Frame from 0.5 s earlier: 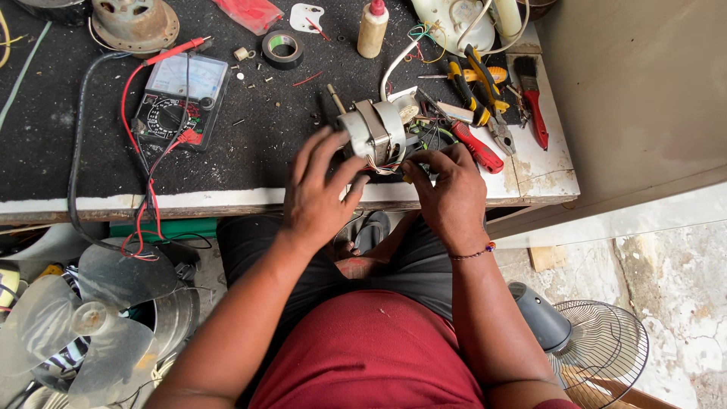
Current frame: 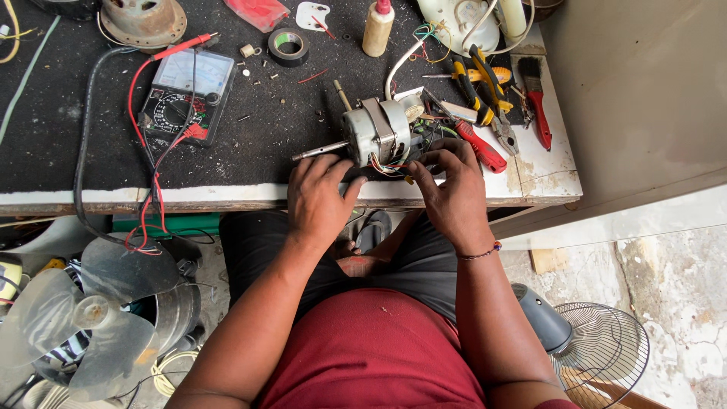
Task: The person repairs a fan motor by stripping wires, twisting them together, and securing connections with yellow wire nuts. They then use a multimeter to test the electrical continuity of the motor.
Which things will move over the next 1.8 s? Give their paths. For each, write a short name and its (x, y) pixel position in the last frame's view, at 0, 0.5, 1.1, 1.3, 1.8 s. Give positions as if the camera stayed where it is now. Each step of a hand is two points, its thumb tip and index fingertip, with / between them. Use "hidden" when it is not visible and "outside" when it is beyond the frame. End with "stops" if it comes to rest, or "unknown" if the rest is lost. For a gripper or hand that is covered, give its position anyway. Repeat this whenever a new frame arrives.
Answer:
silver fan motor with wires: (379, 133) (379, 134) (375, 125) (372, 118) (369, 117)
left hand: (360, 180)/(352, 164) (368, 175)/(368, 173) (365, 160)/(350, 153) (360, 150)/(347, 146) (348, 152)/(345, 149)
right hand: (412, 162)/(419, 165) (416, 156)/(425, 165) (403, 153)/(416, 165) (402, 147)/(415, 155) (393, 160)/(381, 154)

